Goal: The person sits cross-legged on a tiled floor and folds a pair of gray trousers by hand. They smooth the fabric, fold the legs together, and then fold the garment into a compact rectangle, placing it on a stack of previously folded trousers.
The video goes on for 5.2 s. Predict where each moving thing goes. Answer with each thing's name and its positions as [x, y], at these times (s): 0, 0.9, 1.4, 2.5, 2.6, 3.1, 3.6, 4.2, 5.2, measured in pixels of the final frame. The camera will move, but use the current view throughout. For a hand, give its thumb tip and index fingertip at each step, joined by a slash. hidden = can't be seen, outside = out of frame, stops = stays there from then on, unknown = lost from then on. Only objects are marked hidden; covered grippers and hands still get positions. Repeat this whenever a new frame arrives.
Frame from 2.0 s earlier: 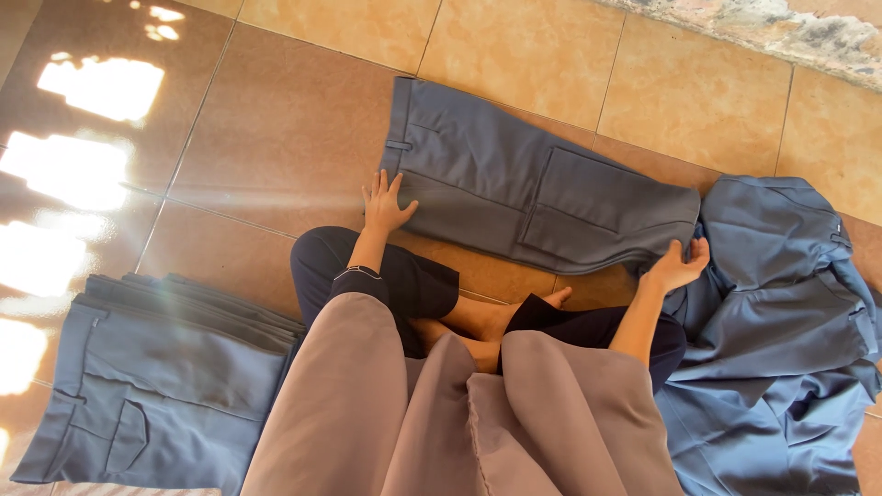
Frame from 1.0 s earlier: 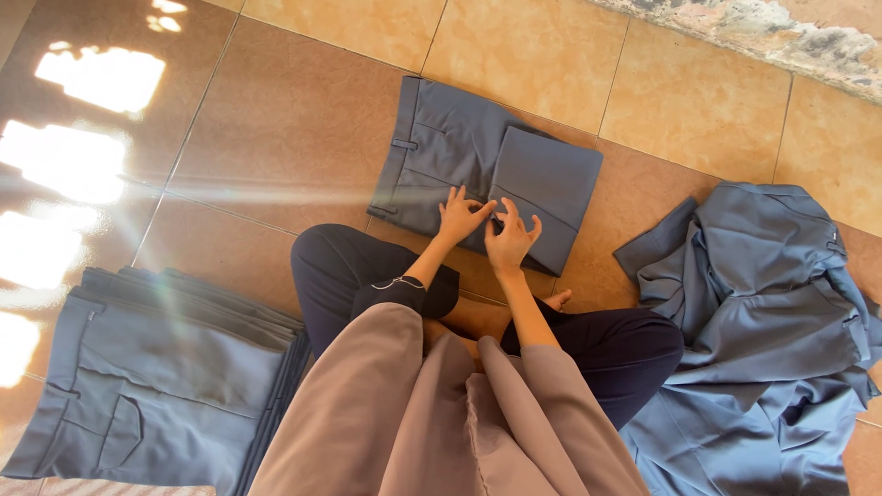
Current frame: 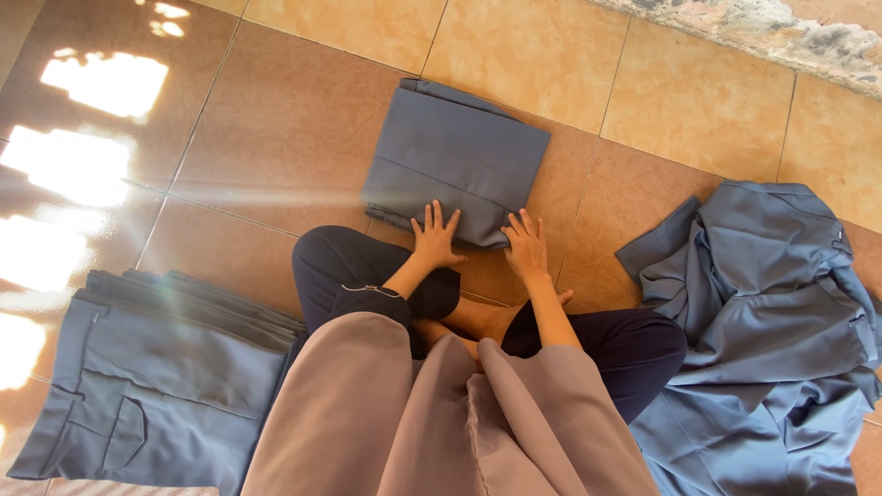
gray trousers: [456, 165] [500, 184] [503, 182] [499, 188] [499, 188] [493, 187] [543, 157] [503, 171] [501, 193]
left hand: [465, 262]/[459, 210] [444, 215]/[425, 200] [454, 203]/[448, 193] [434, 219]/[422, 205] [434, 218]/[416, 203] [475, 278]/[480, 223] [535, 248]/[542, 227] [447, 223]/[424, 208] [454, 175]/[441, 177]
right hand: [508, 245]/[503, 229] [526, 233]/[535, 239] [527, 239]/[538, 223] [504, 264]/[533, 248] [503, 261]/[537, 246] [516, 239]/[538, 223] [463, 193]/[478, 153] [548, 233]/[573, 223] [542, 202]/[551, 213]

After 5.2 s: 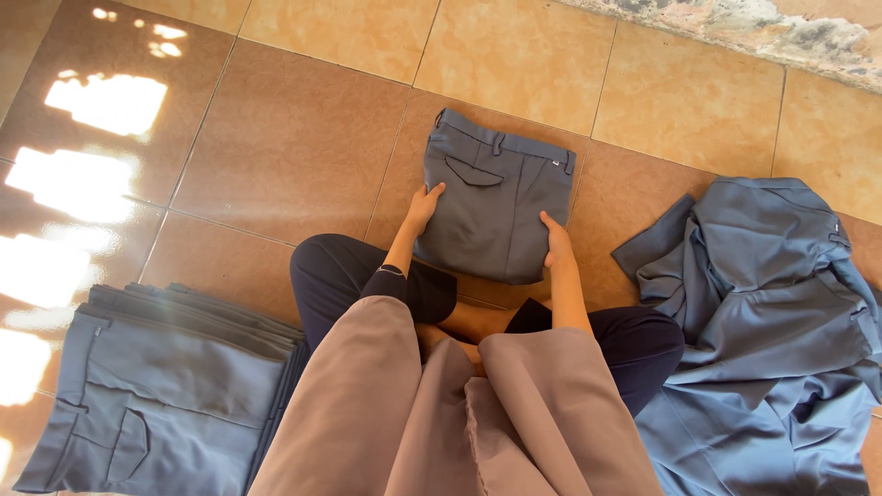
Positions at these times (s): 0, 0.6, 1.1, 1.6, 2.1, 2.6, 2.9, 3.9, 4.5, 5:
gray trousers: [496, 197] [497, 207] [349, 216] [100, 376] [139, 419] [166, 410] [146, 428] [146, 418] stops
left hand: [449, 181]/[437, 184] [431, 178]/[436, 183] [245, 236]/[264, 244] outside outside [184, 493]/[186, 490] [184, 492]/outside [185, 428]/[151, 433] [167, 367]/[121, 369] [284, 243]/[245, 220]
right hand: [536, 204]/[546, 216] [559, 201]/[559, 199] [433, 182]/[433, 171] [200, 277]/[190, 263] [183, 360]/[220, 321] [233, 365]/[228, 339] [198, 383]/[179, 350] [184, 427]/[158, 392] [177, 366]/[153, 325] [313, 237]/[319, 186]

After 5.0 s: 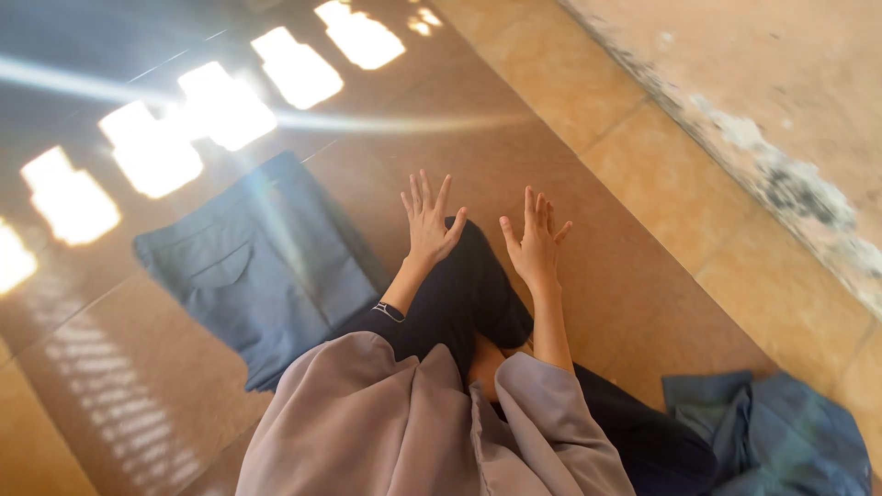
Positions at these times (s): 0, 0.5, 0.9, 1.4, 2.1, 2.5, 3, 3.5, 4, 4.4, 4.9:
gray trousers: [799, 441] [799, 441] [799, 441] [799, 441] [799, 441] outside outside outside outside outside [767, 455]
left hand: [466, 210]/[450, 177] [592, 246]/[591, 210] [714, 337]/[725, 300] outside/[821, 488] outside outside outside outside [695, 484]/[678, 471] outside [705, 414]/[712, 393]
right hand: [501, 219]/[528, 188] [644, 277]/[682, 263] [752, 377]/[805, 382] outside outside outside outside outside outside outside [714, 491]/outside

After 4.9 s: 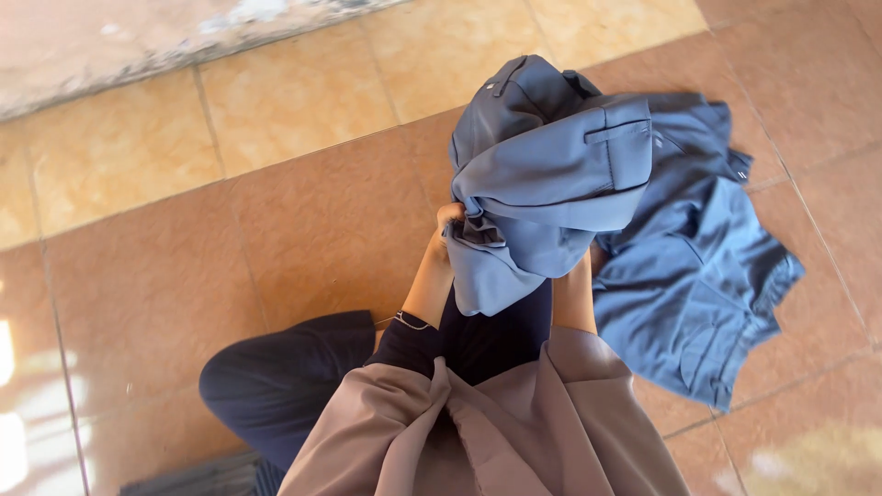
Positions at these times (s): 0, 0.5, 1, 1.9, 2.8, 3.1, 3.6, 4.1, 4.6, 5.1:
gray trousers: [544, 179] [376, 190] [366, 213] [398, 196] [411, 212] [392, 208] [370, 210] [329, 215] [323, 213] [329, 198]
left hand: [482, 226]/[476, 201] [316, 235]/[305, 225] [333, 241]/[298, 229] [424, 250]/[423, 239] [376, 270]/[374, 282] [284, 273]/[279, 269] [274, 232]/[280, 236] [145, 241]/[174, 247] [126, 253]/[153, 249] [145, 264]/[174, 265]
right hand: [549, 248]/[576, 208] [406, 216]/[396, 195] [400, 254]/[398, 228] [385, 212]/[406, 200] [387, 199]/[386, 198] [370, 178]/[372, 174] [272, 241]/[256, 234] [324, 254]/[309, 246] [385, 229]/[380, 225] [386, 139]/[364, 119]

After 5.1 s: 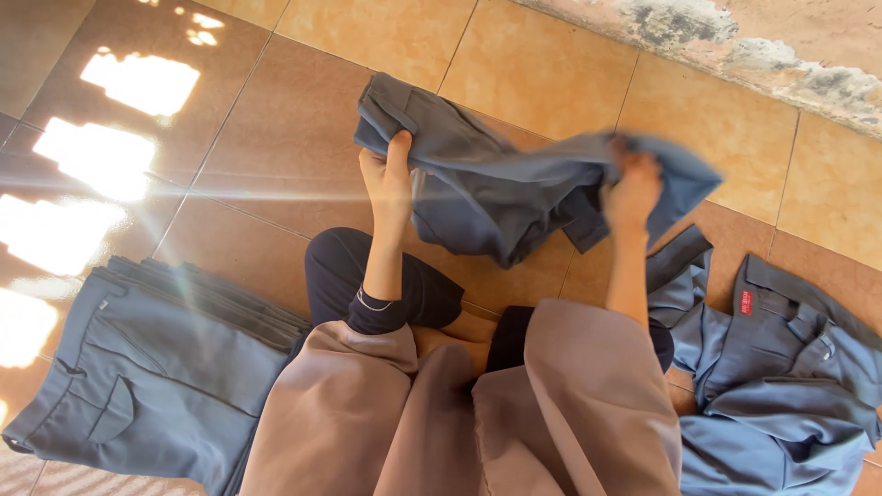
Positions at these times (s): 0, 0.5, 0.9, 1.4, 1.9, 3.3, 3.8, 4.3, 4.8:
gray trousers: [510, 179] [486, 189] [486, 191] [482, 192] [476, 190] [509, 175] [509, 182] [522, 188] [466, 167]
left hand: [401, 135]/[415, 152] [390, 132]/[403, 139] [400, 130]/[414, 138] [386, 137]/[397, 144] [341, 119]/[353, 128] [355, 155]/[348, 166] [482, 258]/[483, 226] [455, 162]/[462, 147] [408, 108]/[406, 94]
right hand: [613, 175]/[615, 147] [512, 249]/[516, 250] [463, 284]/[478, 258] [488, 276]/[495, 264] [544, 239]/[552, 245] [566, 257]/[570, 257] [558, 252]/[564, 250] [552, 253]/[558, 253] [613, 262]/[621, 253]

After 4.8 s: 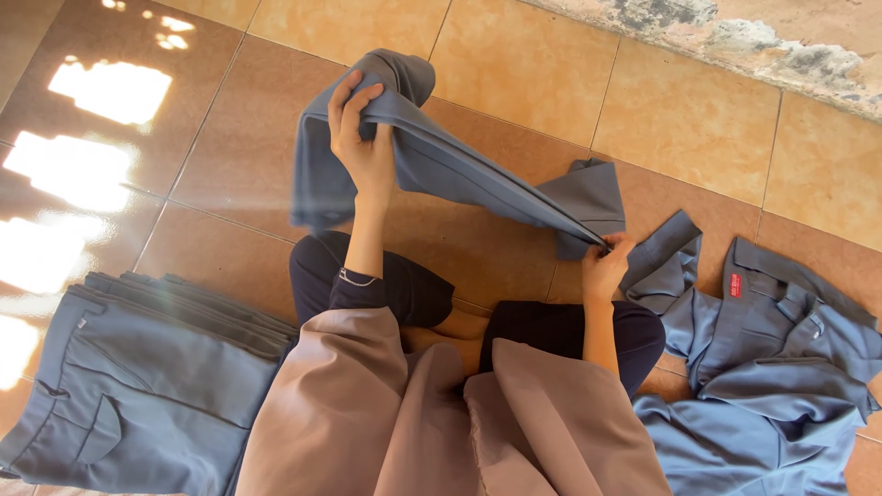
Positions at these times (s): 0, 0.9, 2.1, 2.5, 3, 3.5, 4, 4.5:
gray trousers: [448, 163] [478, 189] [453, 152] [405, 142] [383, 140] [382, 142] [383, 145] [430, 163]
left hand: [382, 104]/[379, 90] [394, 125]/[366, 98] [442, 221]/[439, 189] [373, 188]/[370, 171] [406, 214]/[403, 195] [409, 215]/[406, 212] [408, 223]/[406, 219] [412, 214]/[403, 187]
right hand: [603, 252]/[609, 242] [644, 235]/[635, 231] [577, 250]/[577, 247] [551, 254]/[562, 236] [572, 241]/[585, 240] [600, 250]/[597, 247] [577, 251]/[594, 252] [662, 246]/[668, 252]

